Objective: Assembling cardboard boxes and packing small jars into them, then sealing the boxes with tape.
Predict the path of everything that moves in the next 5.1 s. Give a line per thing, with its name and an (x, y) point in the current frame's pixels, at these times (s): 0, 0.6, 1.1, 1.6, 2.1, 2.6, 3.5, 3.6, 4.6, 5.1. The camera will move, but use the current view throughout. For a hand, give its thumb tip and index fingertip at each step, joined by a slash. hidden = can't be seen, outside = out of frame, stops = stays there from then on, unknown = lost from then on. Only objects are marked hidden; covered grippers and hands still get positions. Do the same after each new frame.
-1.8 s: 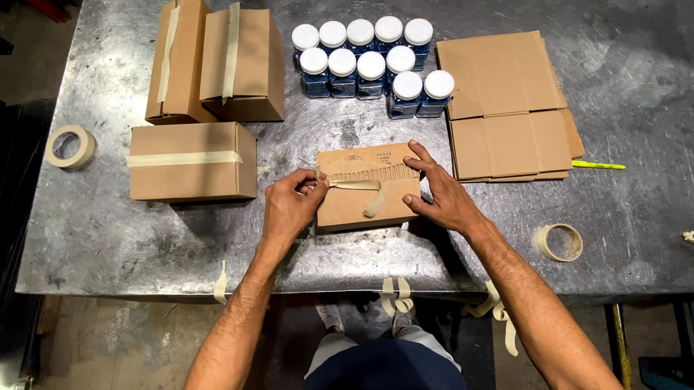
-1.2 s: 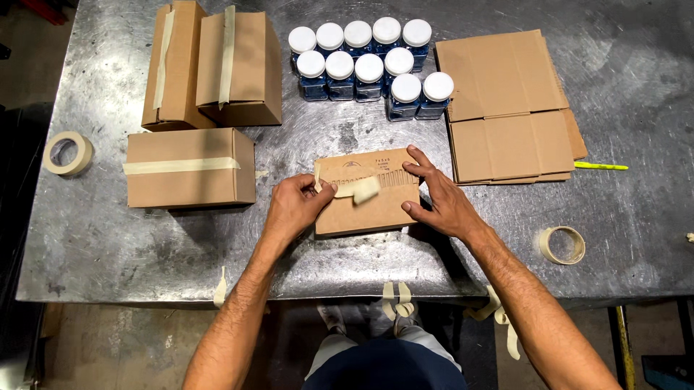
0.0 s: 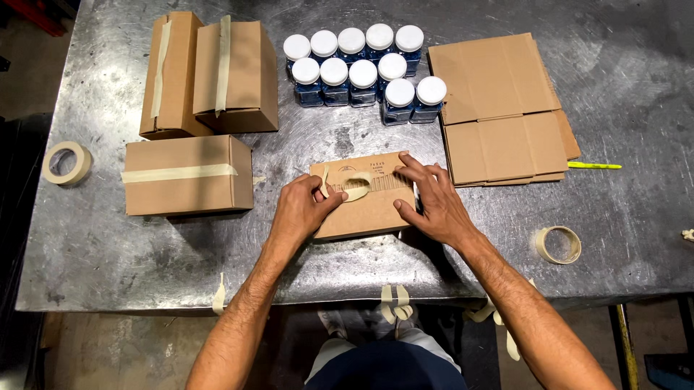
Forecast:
strip of masking tape: (354, 191) (351, 186) (349, 186) (346, 188) (357, 178) (379, 187) (365, 193) (365, 192) (362, 192) (359, 193)
left hand: (340, 196)/(324, 200) (341, 194)/(329, 195) (343, 197)/(320, 169) (319, 193)/(296, 177) (358, 205)/(371, 190) (379, 202)/(389, 191) (351, 225)/(345, 194) (348, 226)/(337, 193) (344, 191)/(309, 183) (336, 191)/(307, 175)
right hand: (395, 203)/(395, 171) (394, 204)/(399, 169) (395, 204)/(400, 170) (400, 201)/(403, 177) (399, 202)/(403, 175) (398, 202)/(403, 175) (400, 201)/(402, 187) (399, 201)/(401, 187) (398, 201)/(398, 185) (381, 223)/(381, 193)

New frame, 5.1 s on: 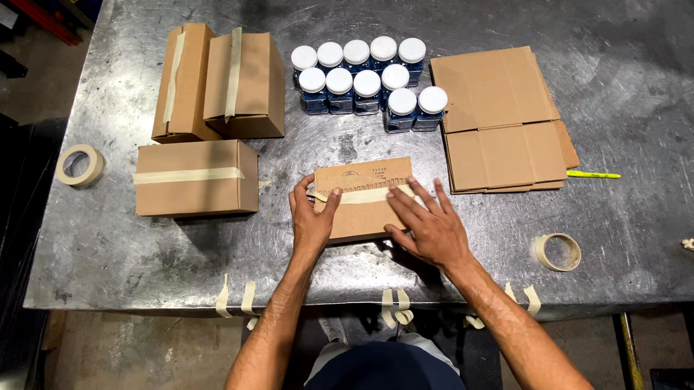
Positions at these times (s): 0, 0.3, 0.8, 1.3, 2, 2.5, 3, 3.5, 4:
small cardboard box: (364, 200) (369, 200) (367, 202) (367, 199) (372, 201) (371, 197) (373, 197) (369, 196) (371, 185)
left hand: (341, 193)/(313, 178) (323, 193)/(319, 182) (345, 194)/(339, 203) (336, 186)/(299, 179) (321, 195)/(309, 182) (353, 192)/(326, 193) (324, 190)/(331, 204) (310, 178)/(335, 204) (335, 203)/(324, 188)
right hand: (384, 225)/(385, 196) (390, 225)/(403, 194) (395, 225)/(411, 192) (380, 217)/(380, 191) (384, 225)/(397, 197) (388, 217)/(385, 194) (390, 219)/(408, 187) (438, 176)/(414, 177) (438, 183)/(417, 178)

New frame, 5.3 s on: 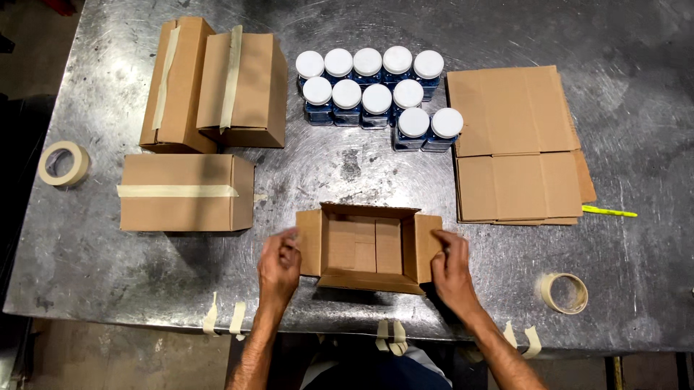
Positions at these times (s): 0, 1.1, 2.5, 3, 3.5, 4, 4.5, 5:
blue jar with white lid: (411, 129) (411, 129) (401, 123) (368, 248) (378, 243) (373, 244) (371, 243) (366, 250)
left hand: (295, 252)/(296, 233) (339, 286)/(320, 241) (416, 140)/(391, 102) (373, 267)/(360, 234) (375, 259)/(359, 219) (374, 272)/(381, 226) (364, 262)/(373, 228) (359, 239)/(373, 218)
right hand: (439, 256)/(433, 234) (407, 220)/(400, 202) (405, 216)/(401, 200) (407, 217)/(402, 200) (405, 220)/(405, 198) stops

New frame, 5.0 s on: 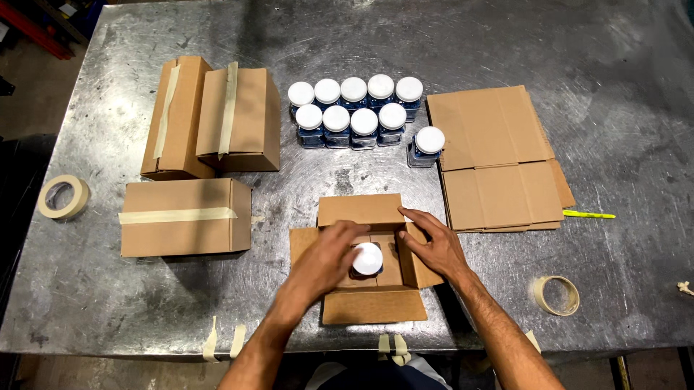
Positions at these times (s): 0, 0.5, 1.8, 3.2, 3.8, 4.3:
left hand: (357, 252)/(369, 231) (288, 268)/(289, 239) (329, 259)/(325, 247) (346, 268)/(347, 246) (347, 269)/(346, 243) (363, 277)/(346, 251)
right hand: (402, 235)/(399, 211) (448, 237)/(445, 218) (420, 302)/(402, 267) (403, 264)/(402, 247) (405, 281)/(400, 256) (398, 291)/(399, 251)

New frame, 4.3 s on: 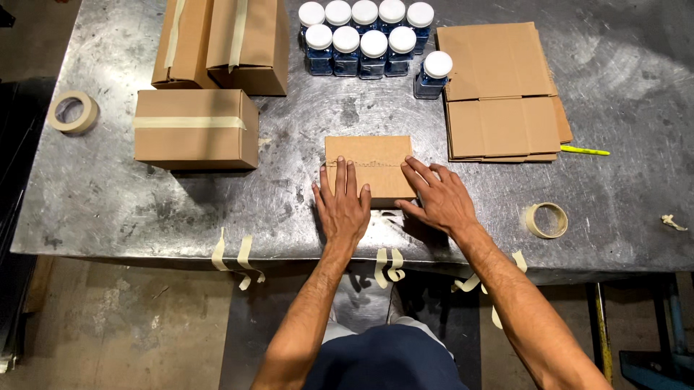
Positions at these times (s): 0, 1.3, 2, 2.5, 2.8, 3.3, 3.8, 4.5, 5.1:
strip of masking tape: (519, 261) (519, 261) (516, 275) (544, 258) (553, 255) (529, 219) (396, 221) (384, 180) (403, 179)
right hand: (398, 203)/(402, 166) (483, 295)/(477, 305) (502, 295)/(504, 295) (547, 268)/(547, 265) (557, 248)/(555, 245) (549, 235)/(544, 239) (385, 236)/(370, 226) (398, 175)/(392, 168) (401, 169)/(405, 155)

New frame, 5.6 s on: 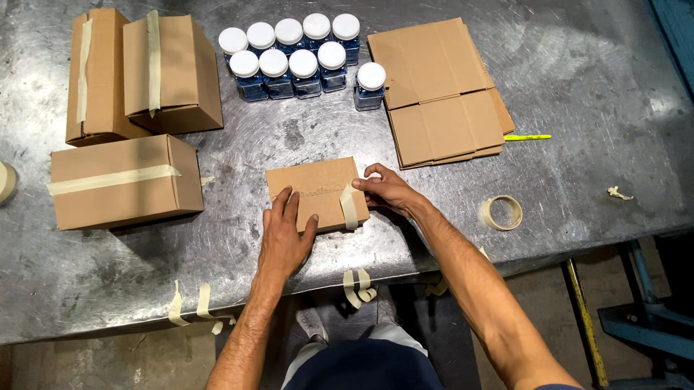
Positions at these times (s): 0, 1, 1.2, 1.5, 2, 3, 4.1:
small cardboard box: (318, 195) (318, 195) (317, 196) (317, 196) (320, 195) (315, 196) (248, 166)
strip of masking tape: (349, 205) (331, 192) (317, 192) (313, 193) (319, 192) (318, 192) (247, 161)
left hand: (315, 218)/(298, 196) (322, 200)/(309, 219) (278, 192)/(278, 196) (265, 201)/(261, 201) (277, 195)/(280, 206) (306, 219)/(286, 195) (231, 176)/(201, 172)
right hand: (352, 183)/(364, 177) (350, 181)/(362, 172) (350, 181)/(362, 172) (352, 181)/(364, 172) (359, 183)/(361, 186) (342, 219)/(353, 188) (276, 178)/(296, 151)

